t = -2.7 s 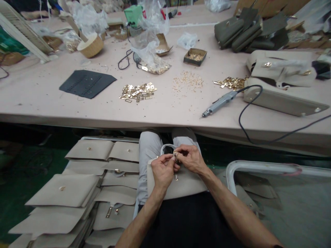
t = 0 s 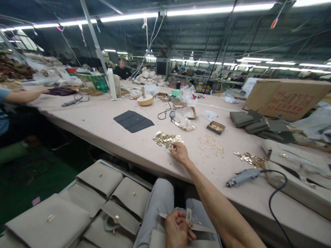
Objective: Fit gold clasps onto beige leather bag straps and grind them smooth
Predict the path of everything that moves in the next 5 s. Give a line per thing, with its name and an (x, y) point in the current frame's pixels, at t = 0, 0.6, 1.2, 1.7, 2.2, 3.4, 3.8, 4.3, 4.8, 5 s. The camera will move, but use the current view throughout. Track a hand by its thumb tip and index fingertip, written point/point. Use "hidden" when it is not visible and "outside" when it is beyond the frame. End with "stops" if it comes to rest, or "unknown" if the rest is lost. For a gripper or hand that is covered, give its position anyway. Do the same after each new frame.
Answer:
beige leather handbag: (186, 238) outside outside outside outside outside outside outside stops
gold rectangular clasp plate: hidden (176, 145) (186, 160) (197, 210) (192, 214) (194, 221) stops
left hand: (192, 214)/(187, 219) (191, 215)/(187, 217) (192, 215)/(189, 214) (192, 216)/(191, 215) (194, 217)/(192, 213) (195, 223)/(196, 219) (197, 227)/(196, 216) (196, 228)/(196, 218) (199, 233)/(195, 221) (199, 235)/(197, 221)
right hand: (171, 149)/(172, 146) (176, 146)/(174, 147) (187, 164)/(184, 158) (198, 202)/(195, 200) (193, 209)/(191, 209) (198, 220)/(192, 216) (200, 221)/(193, 216) stops

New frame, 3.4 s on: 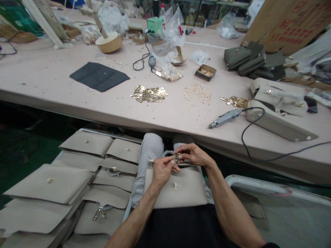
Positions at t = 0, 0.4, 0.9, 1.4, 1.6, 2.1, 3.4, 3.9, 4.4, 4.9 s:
left hand: (177, 160)/(179, 156) (178, 162)/(178, 155) (178, 162)/(179, 156) (180, 165)/(178, 158) (181, 166)/(179, 158) (180, 165)/(179, 158) (181, 159)/(178, 159) stops
right hand: (179, 158)/(175, 155) (180, 158)/(176, 155) (181, 158)/(176, 154) (182, 158)/(176, 155) (182, 158)/(176, 154) (182, 158)/(176, 155) (176, 156)/(174, 156) (222, 117)/(231, 118) unknown

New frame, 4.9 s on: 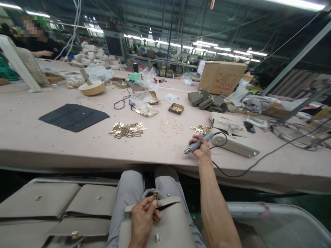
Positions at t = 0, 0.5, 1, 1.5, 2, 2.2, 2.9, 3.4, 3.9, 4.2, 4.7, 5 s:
gray corded electric rotary tool: (198, 144) (196, 142) (195, 143) (196, 143) (197, 143) (196, 144) (197, 144) (197, 144) (189, 156) (181, 168) (175, 174) (173, 178)

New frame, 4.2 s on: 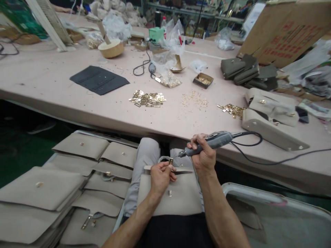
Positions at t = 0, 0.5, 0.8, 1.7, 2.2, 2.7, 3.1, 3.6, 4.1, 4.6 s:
gray corded electric rotary tool: (206, 145) (198, 149) (195, 152) (221, 151) (234, 128) (223, 126) (223, 126) (225, 126) stops
right hand: (198, 137)/(201, 141) (186, 141)/(187, 147) (177, 150)/(181, 154) (204, 156)/(205, 153) (237, 117)/(237, 122) (228, 113)/(226, 119) (227, 113)/(226, 120) (228, 115)/(228, 121) (229, 114)/(228, 121) (231, 114)/(228, 121)

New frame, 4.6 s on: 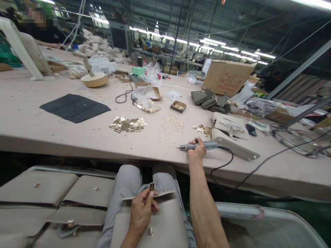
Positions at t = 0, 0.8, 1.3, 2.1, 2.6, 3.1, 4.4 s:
beige leather handbag: (151, 226) (151, 230) (151, 229) (151, 231) (151, 231) (151, 231) (148, 234)
gold rectangular clasp plate: (152, 187) (152, 188) (152, 187) (152, 187) (152, 189) (151, 190) (149, 196)
gray corded electric rotary tool: (199, 146) (201, 148) (199, 149) (201, 150) (179, 175) (174, 177) hidden
right hand: (201, 135)/(200, 141) (203, 137)/(202, 143) (202, 137)/(200, 143) (200, 139)/(201, 144) (171, 167)/(175, 171) (163, 171)/(165, 176) unknown

